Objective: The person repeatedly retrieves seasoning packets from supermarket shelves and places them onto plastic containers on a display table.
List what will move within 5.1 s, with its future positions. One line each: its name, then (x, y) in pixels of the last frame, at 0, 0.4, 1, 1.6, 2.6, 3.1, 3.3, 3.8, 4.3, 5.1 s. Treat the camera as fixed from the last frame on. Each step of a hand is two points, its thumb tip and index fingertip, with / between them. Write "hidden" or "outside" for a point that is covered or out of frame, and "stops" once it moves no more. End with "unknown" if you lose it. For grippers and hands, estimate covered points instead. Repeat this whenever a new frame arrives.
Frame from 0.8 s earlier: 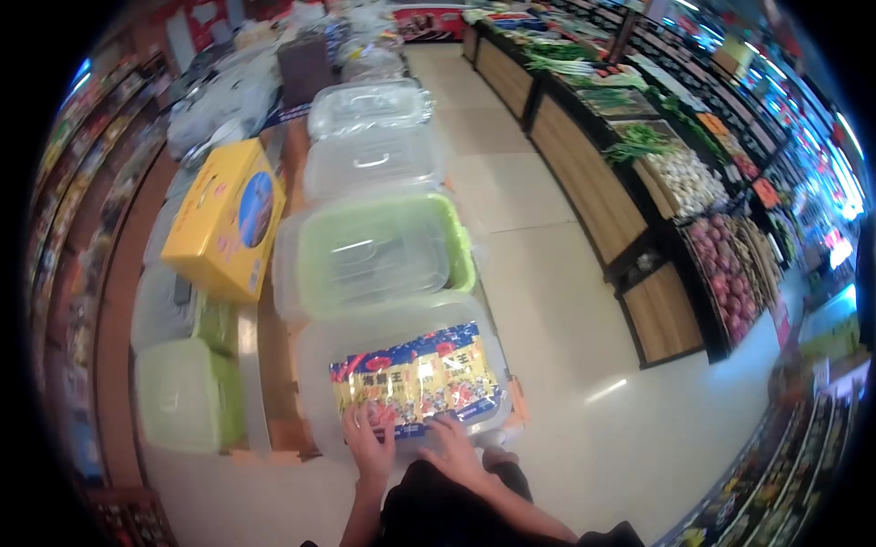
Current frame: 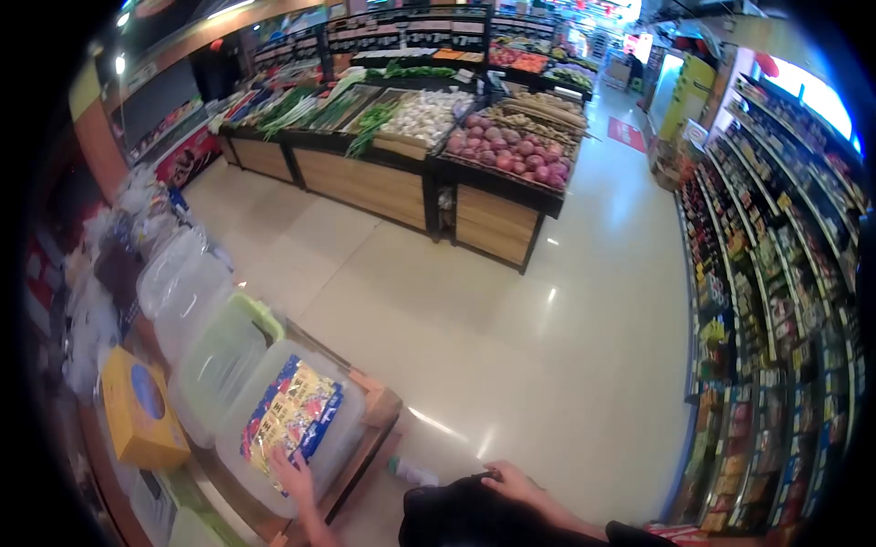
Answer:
left hand: (295, 455)/(274, 445) (489, 503)/(494, 489) (573, 493)/(589, 483) (641, 442)/(638, 441) (727, 378)/(724, 383) (742, 369)/(731, 379) (749, 364)/(739, 373) (745, 351)/(742, 352) (747, 318)/(750, 318) (836, 283)/(835, 294)
right hand: (483, 480)/(485, 466) (552, 516)/(548, 496) (607, 501)/(612, 485) (653, 478)/(651, 464) (736, 399)/(729, 405) (748, 393)/(749, 391) (750, 392)/(751, 389) (754, 380)/(754, 379) (776, 351)/(778, 348) (840, 293)/(846, 309)

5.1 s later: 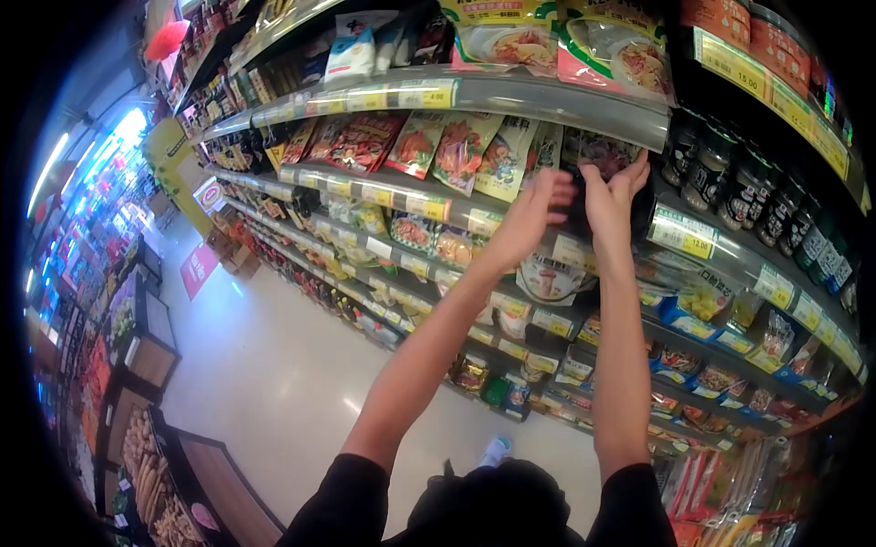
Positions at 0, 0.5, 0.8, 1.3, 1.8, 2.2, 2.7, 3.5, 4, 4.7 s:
blue and yellow seasoning packets: (600, 161) (597, 162) (591, 162) (572, 184) (477, 357) (448, 416) (424, 428) (459, 495) outside outside
left hand: (543, 171)/(568, 185) (584, 132)/(588, 138) (584, 146)/(585, 148) (557, 161)/(538, 162) (456, 372)/(459, 365) (441, 426)/(446, 420) (425, 438)/(427, 432) (464, 531)/(456, 515) outside outside
right hand: (582, 162)/(639, 154) (595, 153)/(638, 142) (598, 152)/(622, 135) (590, 149)/(619, 131) (501, 393)/(501, 374) (464, 440)/(463, 425) (442, 457)/(440, 445) (480, 535)/(470, 517) outside outside

